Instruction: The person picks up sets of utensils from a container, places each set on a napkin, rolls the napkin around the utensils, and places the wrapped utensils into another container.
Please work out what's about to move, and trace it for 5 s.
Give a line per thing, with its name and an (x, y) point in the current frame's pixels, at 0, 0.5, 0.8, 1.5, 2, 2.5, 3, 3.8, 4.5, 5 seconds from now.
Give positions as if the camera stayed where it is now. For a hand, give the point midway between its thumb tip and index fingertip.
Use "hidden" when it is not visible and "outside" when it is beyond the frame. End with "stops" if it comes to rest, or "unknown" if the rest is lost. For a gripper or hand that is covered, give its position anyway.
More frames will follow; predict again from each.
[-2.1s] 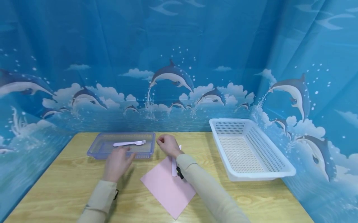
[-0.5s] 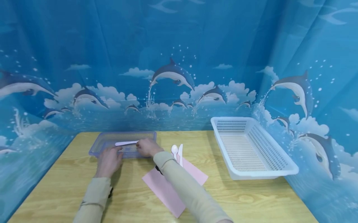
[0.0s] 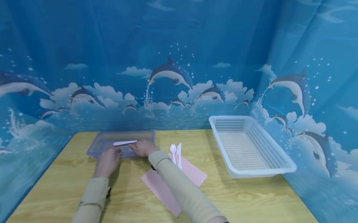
white plastic fork: (129, 142) (129, 142) (129, 142) (133, 143) (130, 143) (131, 140) (137, 140) (144, 136) (148, 135) (155, 134)
left hand: (120, 153) (120, 153) (120, 153) (120, 153) (120, 153) (120, 153) (121, 153) (122, 153) (125, 152) (133, 151)
right hand: (129, 146) (128, 146) (128, 147) (127, 147) (132, 150) (135, 144) (138, 140) (151, 134) (147, 127) (155, 127)

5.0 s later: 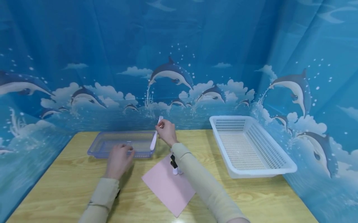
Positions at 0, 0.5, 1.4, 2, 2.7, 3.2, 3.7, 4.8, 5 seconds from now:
white plastic fork: (156, 134) (163, 134) (169, 142) (168, 153) (170, 156) stops
left hand: (133, 151) (146, 159) (156, 175) (154, 180) stops
right hand: (155, 127) (161, 126) (168, 130) (166, 140) (168, 144) stops

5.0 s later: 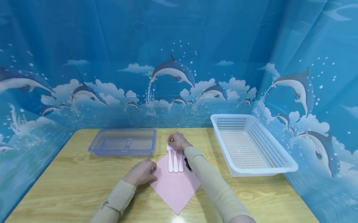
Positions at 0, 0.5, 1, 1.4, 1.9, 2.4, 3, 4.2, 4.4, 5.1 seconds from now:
pink napkin: (176, 180) (176, 180) (176, 180) (176, 180) (176, 180) (176, 180) (176, 180) (176, 176) (176, 173) (175, 164)
left hand: (156, 177) (156, 177) (158, 178) (161, 181) (163, 186) (167, 187) (164, 196) (167, 181) (167, 179) (165, 161)
right hand: (168, 143) (172, 138) (177, 143) (178, 148) (180, 160) (185, 173) (189, 184) (188, 182) (188, 175) (183, 161)

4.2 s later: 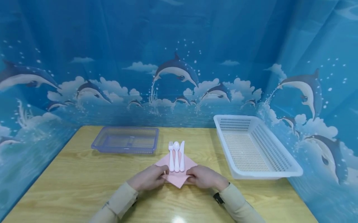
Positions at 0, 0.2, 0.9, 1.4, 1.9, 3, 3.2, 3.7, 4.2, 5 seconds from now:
pink napkin: (177, 176) (177, 173) (176, 164) (177, 163) (177, 167) (177, 163) stops
left hand: (167, 180) (167, 178) (167, 161) (167, 160) (168, 160) (169, 156) (168, 155) (168, 153) (169, 154) (173, 166)
right hand: (189, 182) (189, 176) (184, 161) (185, 160) (183, 160) (186, 158) (186, 157) (177, 161) stops

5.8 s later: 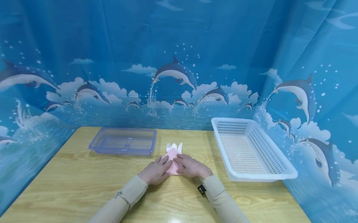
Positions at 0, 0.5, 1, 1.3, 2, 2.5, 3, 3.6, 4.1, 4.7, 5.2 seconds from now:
left hand: (170, 168) (170, 168) (167, 166) (168, 167) (166, 167) (174, 179) (170, 184) (160, 184) (164, 185) (151, 189) (166, 174)

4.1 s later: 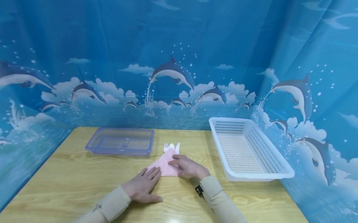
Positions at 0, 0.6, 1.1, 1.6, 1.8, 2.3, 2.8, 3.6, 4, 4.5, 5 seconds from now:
left hand: (161, 185) (148, 190) (164, 174) (170, 166) (172, 167) (177, 173) (177, 173) unknown
right hand: (173, 169) (173, 169) (173, 169) (173, 167) (176, 170) (181, 173) (185, 174) (190, 175) (196, 176) (192, 172) (191, 173)

